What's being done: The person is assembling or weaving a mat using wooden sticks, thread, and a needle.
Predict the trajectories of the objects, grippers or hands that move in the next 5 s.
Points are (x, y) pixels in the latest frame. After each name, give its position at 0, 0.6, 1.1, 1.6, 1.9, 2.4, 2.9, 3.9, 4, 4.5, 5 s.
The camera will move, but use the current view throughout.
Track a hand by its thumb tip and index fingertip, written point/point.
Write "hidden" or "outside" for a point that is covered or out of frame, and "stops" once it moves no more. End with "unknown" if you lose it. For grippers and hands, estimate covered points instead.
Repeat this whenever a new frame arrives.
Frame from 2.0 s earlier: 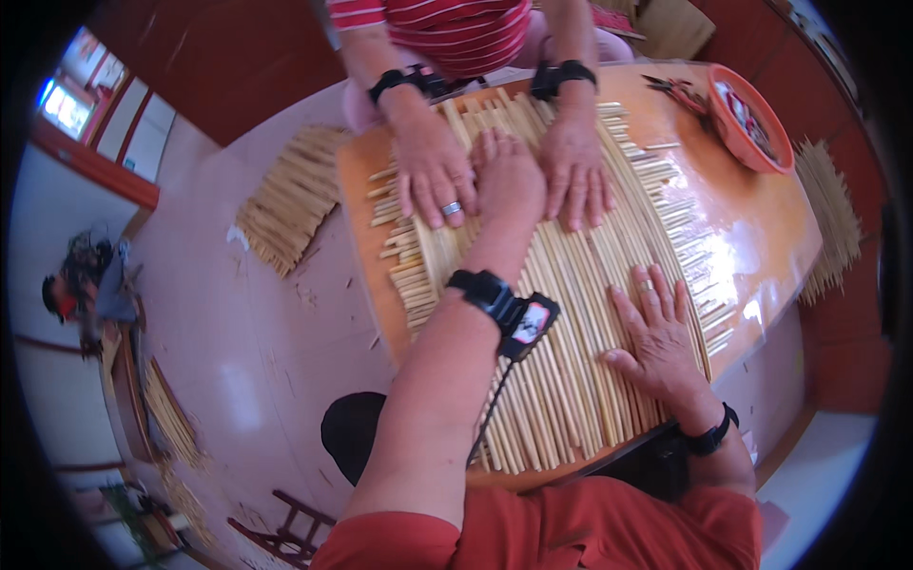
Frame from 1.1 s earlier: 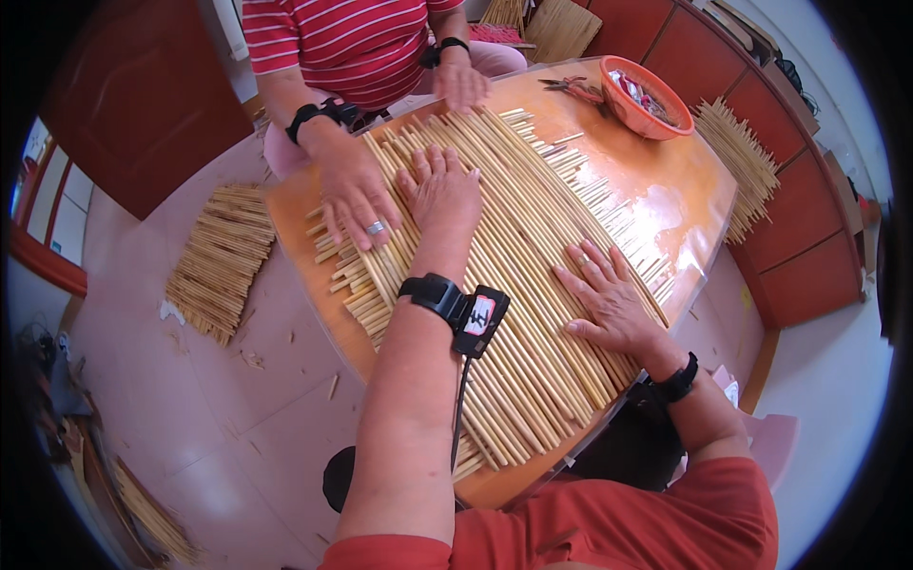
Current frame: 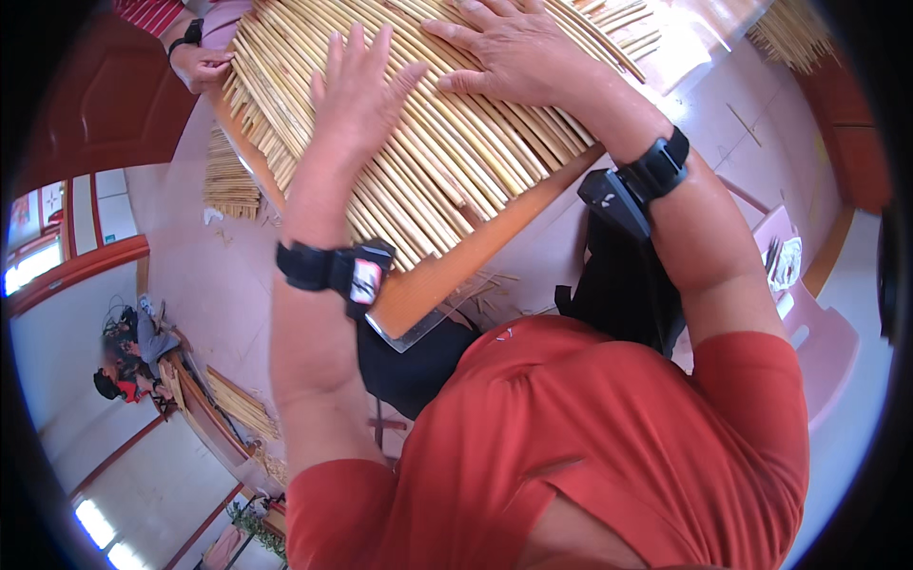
left hand: (428, 66)/(380, 21) (431, 70)/(391, 32) (411, 75)/(379, 40) (424, 72)/(386, 36) (346, 123)/(302, 90) (358, 235)/(310, 210) (385, 253)/(355, 213) (390, 285)/(355, 245) (407, 298)/(366, 254) (439, 209)/(456, 173) (448, 202)/(466, 180)
right hand: (453, 84)/(444, 19) (461, 88)/(462, 31) (513, 34)/outside (507, 93)/(501, 37) (557, 37)/outside (651, 19)/outside (693, 21)/(678, 6) (697, 41)/(688, 23) (699, 42)/(690, 25) (674, 32)/(661, 17) (665, 33)/(658, 22)

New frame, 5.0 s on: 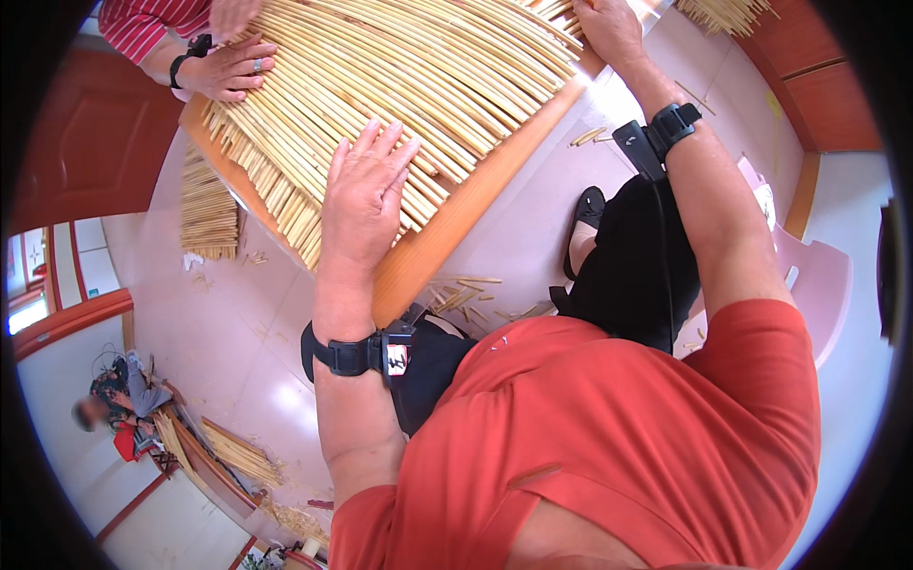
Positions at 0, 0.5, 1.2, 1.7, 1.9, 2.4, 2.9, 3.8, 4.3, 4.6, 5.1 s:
mat of layered wooden sticks: (385, 71) (385, 71) (385, 71) (385, 71) (385, 71) (385, 71) (385, 71) (393, 65) (388, 76) (378, 89) (374, 97)
left hand: (405, 169)/(418, 145) (398, 167)/(407, 139) (400, 169)/(408, 140) (408, 168)/(414, 143) (407, 169)/(414, 142) (346, 271)/(329, 233) (333, 253)/(329, 192) (329, 255)/(336, 185) (324, 251)/(329, 191) (342, 261)/(341, 203) (346, 278)/(331, 213)
right hand: (577, 0)/outside outside outside (462, 145)/(435, 154) (458, 146)/(430, 154) (466, 144)/(434, 157) (456, 145)/(437, 154) (493, 30)/(484, 4) (499, 29)/(480, 4) (497, 36)/(481, 11) (499, 41)/(486, 23)

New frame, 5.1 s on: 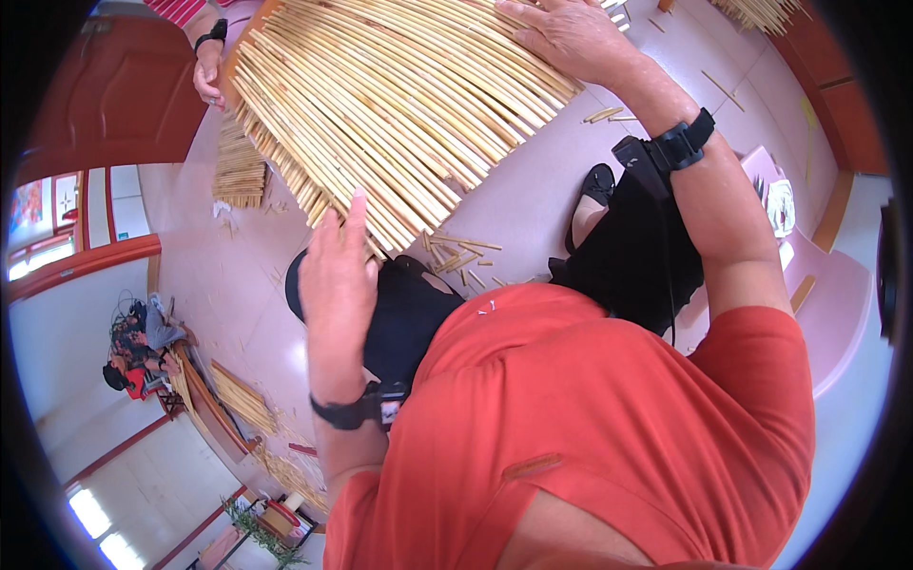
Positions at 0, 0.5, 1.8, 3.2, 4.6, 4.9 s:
left hand: (358, 252)/(346, 195) (330, 57)/(331, 23) (388, 51)/(376, 29) (414, 28)/outside (505, 14)/outside (490, 24)/(464, 0)
right hand: (518, 34)/(508, 13) (516, 35)/(504, 12) (416, 172)/(385, 128) (570, 70)/(563, 60) (594, 71)/(582, 53) (586, 79)/(573, 58)

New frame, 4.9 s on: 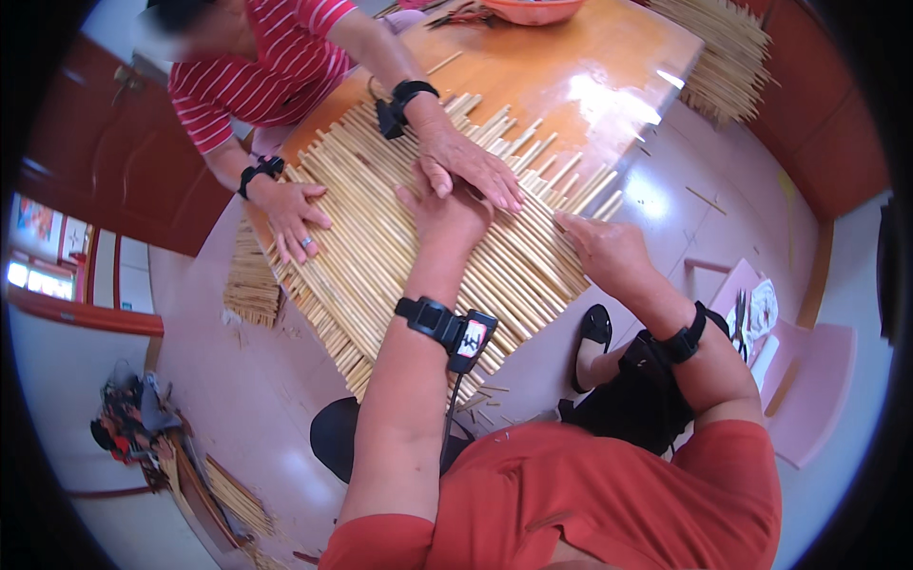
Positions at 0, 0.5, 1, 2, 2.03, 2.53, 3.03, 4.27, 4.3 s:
left hand: (492, 186)/(471, 161) (496, 184)/(452, 152) (488, 185)/(443, 152) (490, 188)/(449, 152) (489, 188)/(449, 151) (421, 160)/(407, 133) (363, 175)/(330, 168) (323, 227)/(319, 225) (325, 227)/(318, 224)
right hand: (573, 236)/(562, 218) (574, 234)/(564, 219) (622, 191)/(617, 190) (492, 193)/(487, 148) (484, 197)/(479, 150) (477, 231)/(476, 174) (489, 226)/(479, 168) (507, 218)/(503, 164) (507, 219)/(504, 164)

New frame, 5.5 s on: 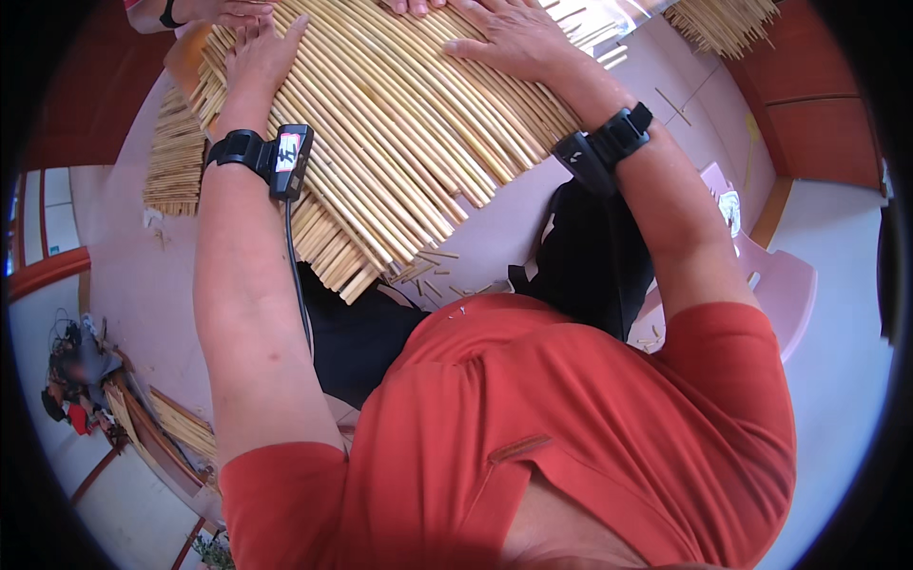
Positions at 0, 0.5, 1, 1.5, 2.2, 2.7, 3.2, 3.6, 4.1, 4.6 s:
left hand: (301, 19)/(260, 5) (300, 27)/(261, 12) (308, 24)/(269, 21) (238, 24)/(242, 12) (254, 5)/(246, 12) outside/(249, 1) (228, 5)/(228, 12) (234, 9)/(233, 16) (231, 16)/(234, 16) (186, 91)/(175, 79)
right hand: (456, 52)/outside (447, 56)/outside (396, 127)/(375, 56) (385, 211)/(364, 123) unknown

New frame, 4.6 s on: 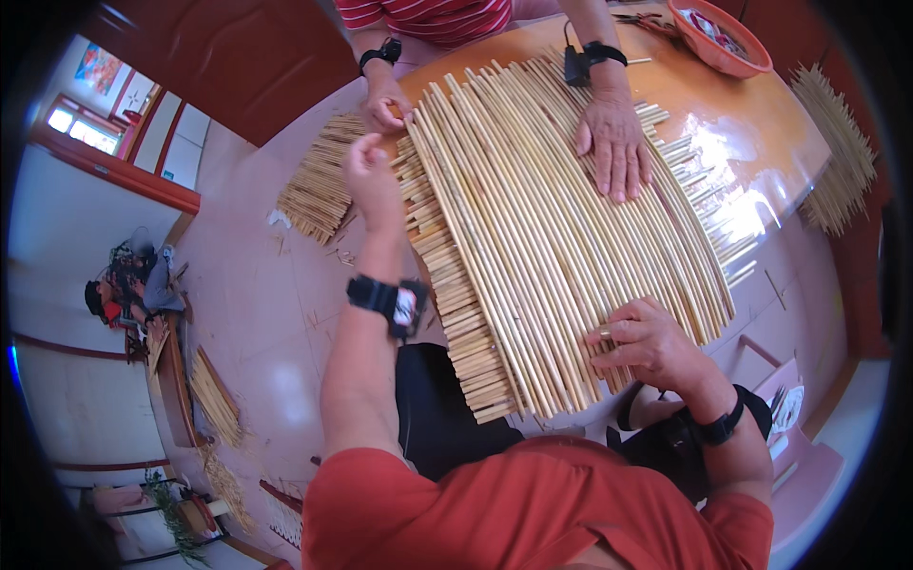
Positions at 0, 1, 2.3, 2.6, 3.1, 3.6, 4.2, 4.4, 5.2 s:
left hand: (379, 151)/(372, 133) (468, 164)/(443, 142) (552, 267)/(548, 216) (553, 265)/(545, 214) (548, 254)/(550, 216) (543, 251)/(545, 211) (549, 261)/(552, 224) (542, 257)/(545, 221) (533, 237)/(524, 195)
right hand: (626, 363)/(599, 363) (630, 345)/(610, 355) (607, 381)/(595, 348) (604, 391)/(596, 347) (597, 407)/(590, 343) (555, 406)/(524, 372) (549, 428)/(514, 394) (548, 422)/(512, 391) (608, 255)/(621, 196)

